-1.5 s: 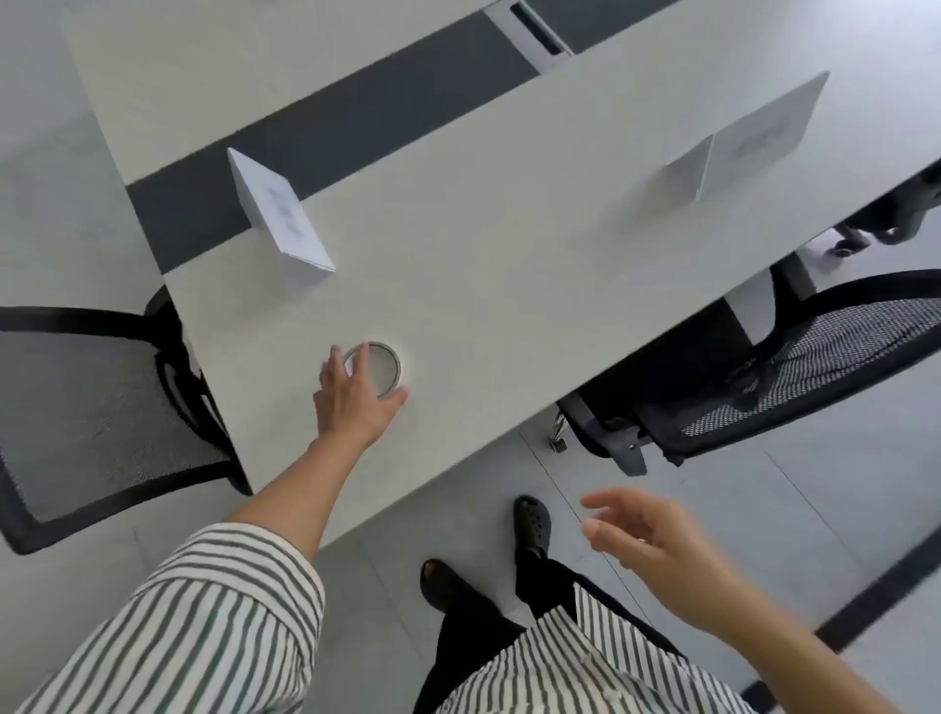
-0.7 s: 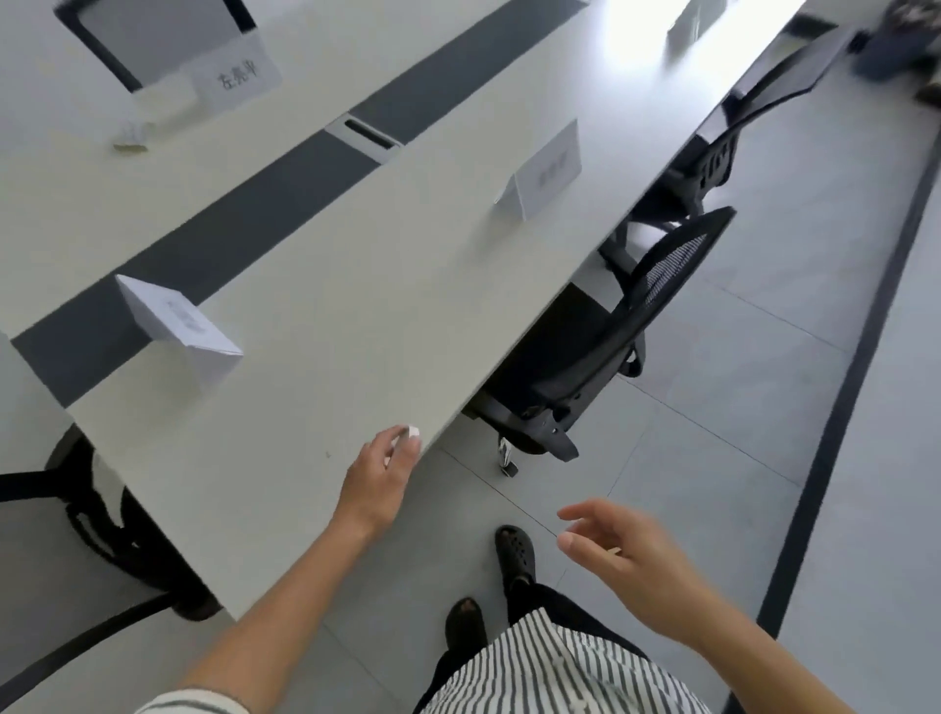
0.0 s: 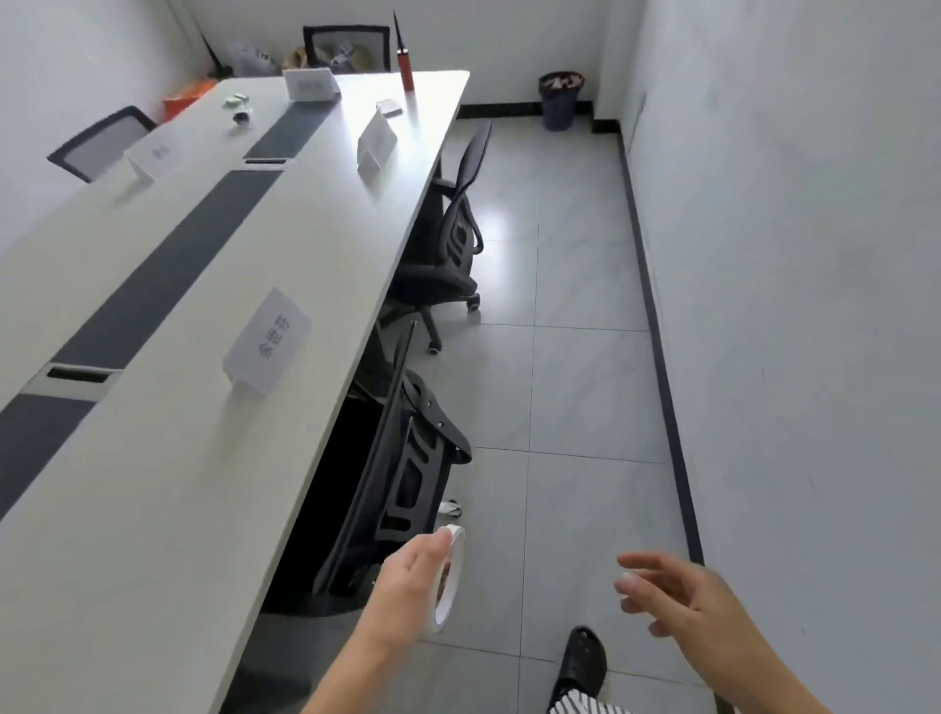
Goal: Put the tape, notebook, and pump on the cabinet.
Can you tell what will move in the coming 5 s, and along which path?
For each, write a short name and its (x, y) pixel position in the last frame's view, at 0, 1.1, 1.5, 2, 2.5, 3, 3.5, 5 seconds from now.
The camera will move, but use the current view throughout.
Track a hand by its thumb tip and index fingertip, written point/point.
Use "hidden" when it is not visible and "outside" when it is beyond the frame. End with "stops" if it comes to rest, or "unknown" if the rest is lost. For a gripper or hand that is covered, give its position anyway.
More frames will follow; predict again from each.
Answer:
white tape roll: (445, 579) (548, 159) (565, 87) (514, 52) (476, 33) (446, 38) (416, 69) (391, 64)
pink spiral notebook: (388, 107) (388, 107) (388, 107) (388, 107) (388, 107) (388, 107) (388, 107) (412, 114)
left hand: (452, 530)/(455, 567) (554, 131)/(548, 170) (571, 65)/(565, 102) (516, 37)/(517, 60) (474, 14)/(476, 47) (437, 22)/(440, 50) (402, 62)/(406, 76) (388, 60)/(400, 66)
right hand: (621, 586)/(613, 572) (635, 185)/(632, 182) (631, 93)/(628, 93) (570, 53)/(568, 54) (521, 37)/(520, 37) (445, 37)/(443, 40) (388, 88)/(377, 90) (417, 57)/(420, 57)

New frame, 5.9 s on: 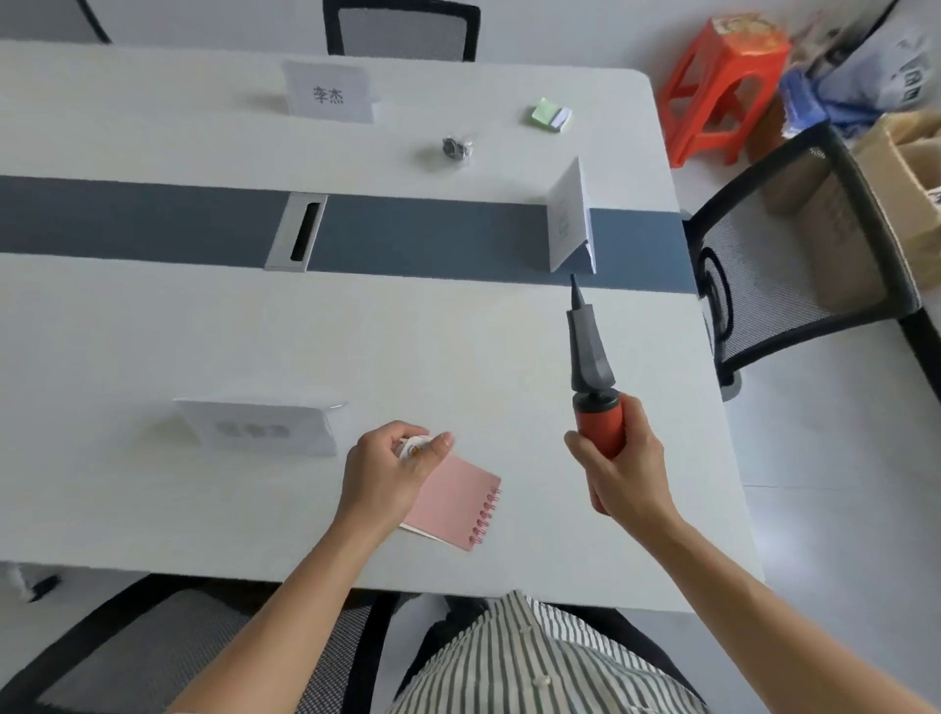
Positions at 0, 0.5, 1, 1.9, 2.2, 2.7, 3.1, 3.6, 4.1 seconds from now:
white tape roll: (413, 446) outside outside outside outside outside hidden hidden outside
pink spiral notebook: (450, 501) outside outside outside outside outside outside outside outside
red and black hand pump: (595, 397) (550, 601) outside outside outside outside outside outside outside
left hand: (447, 430)/(430, 432) outside outside outside outside outside outside unknown
right hand: (575, 438)/(590, 407) (559, 656)/(548, 601) outside outside outside outside outside outside outside

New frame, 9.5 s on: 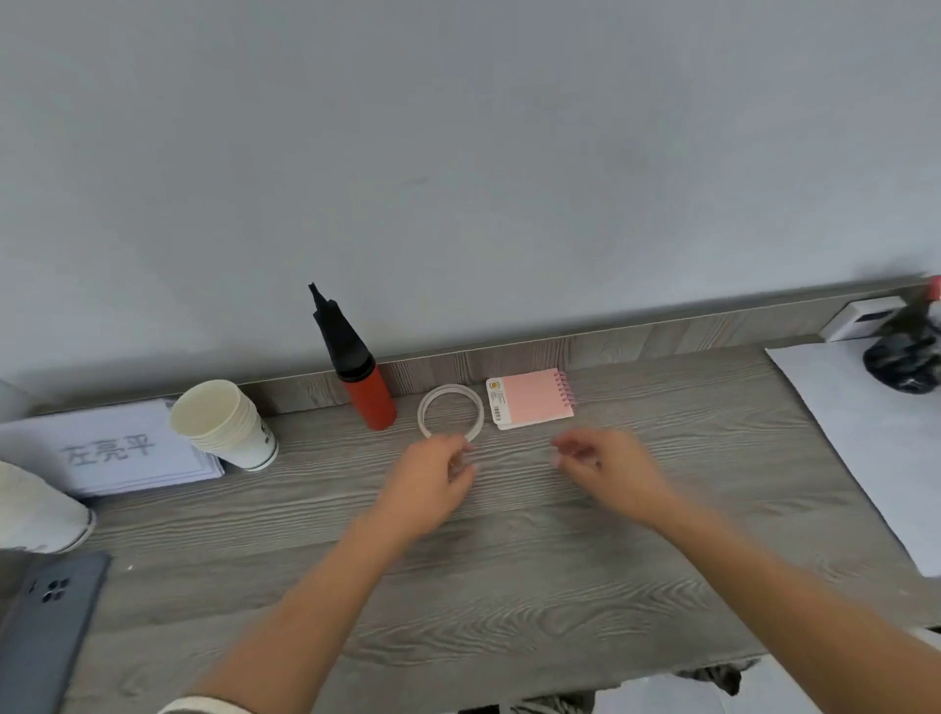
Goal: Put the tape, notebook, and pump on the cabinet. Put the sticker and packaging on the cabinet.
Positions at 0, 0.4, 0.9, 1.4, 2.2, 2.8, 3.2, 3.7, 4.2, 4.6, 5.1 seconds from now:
left hand: (474, 463)/(475, 446) (603, 641)/(610, 628) outside outside unknown
right hand: (555, 458)/(552, 442) outside outside unknown

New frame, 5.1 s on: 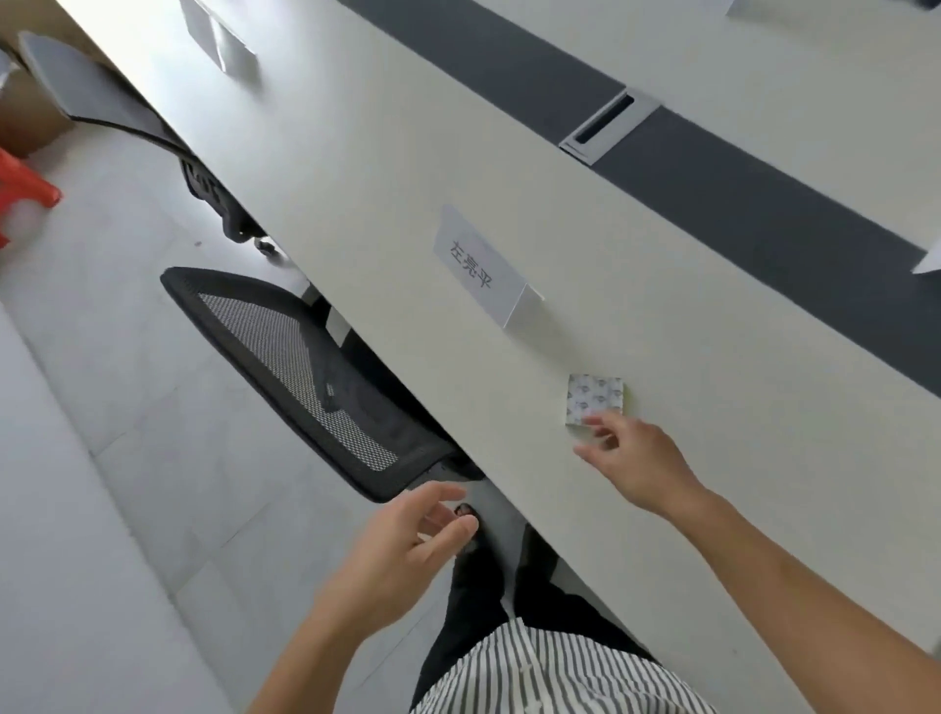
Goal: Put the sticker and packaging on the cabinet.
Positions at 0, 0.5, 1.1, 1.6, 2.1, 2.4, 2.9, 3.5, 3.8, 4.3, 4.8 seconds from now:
patterned sticker pack: (594, 400) (595, 407) (596, 427) (383, 538) outside (32, 570) outside outside outside outside outside
left hand: (471, 514)/(473, 491) (489, 469)/(492, 453) (451, 466)/(454, 444) (201, 642)/(204, 608) outside outside outside outside outside outside outside
right hand: (575, 442)/(580, 418) (570, 415)/(602, 383) (569, 380)/(608, 407) (308, 519)/(367, 512) outside/(94, 685) outside/(21, 540) outside outside outside outside outside

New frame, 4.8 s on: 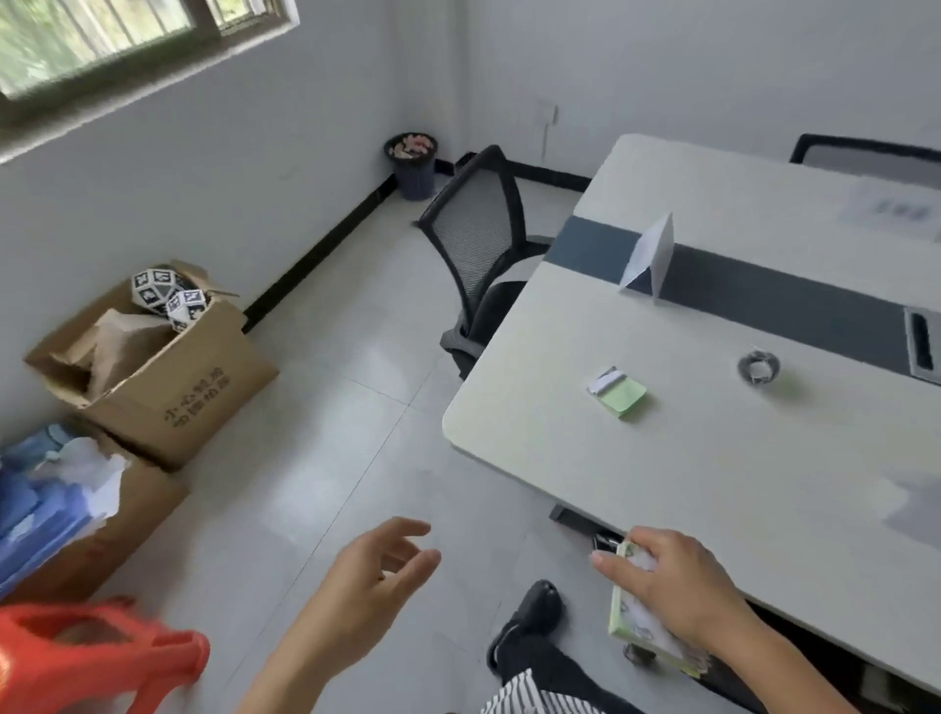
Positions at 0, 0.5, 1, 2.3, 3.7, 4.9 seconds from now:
patterned sticker pack: (650, 614) (642, 427) (671, 443) (673, 335) (593, 329) outside
small dark plastic-wrapped roll: (759, 368) (759, 368) (759, 368) (759, 368) (701, 381) outside
left hand: (436, 552)/(436, 532) (529, 391)/(530, 386) (613, 372)/(621, 362) (671, 295)/(671, 326) (629, 307)/(601, 310) outside
right hand: (591, 553)/(657, 581) (607, 388)/(656, 409) (666, 408)/(691, 440) (693, 329)/(713, 331) (687, 357)/(694, 371) outside

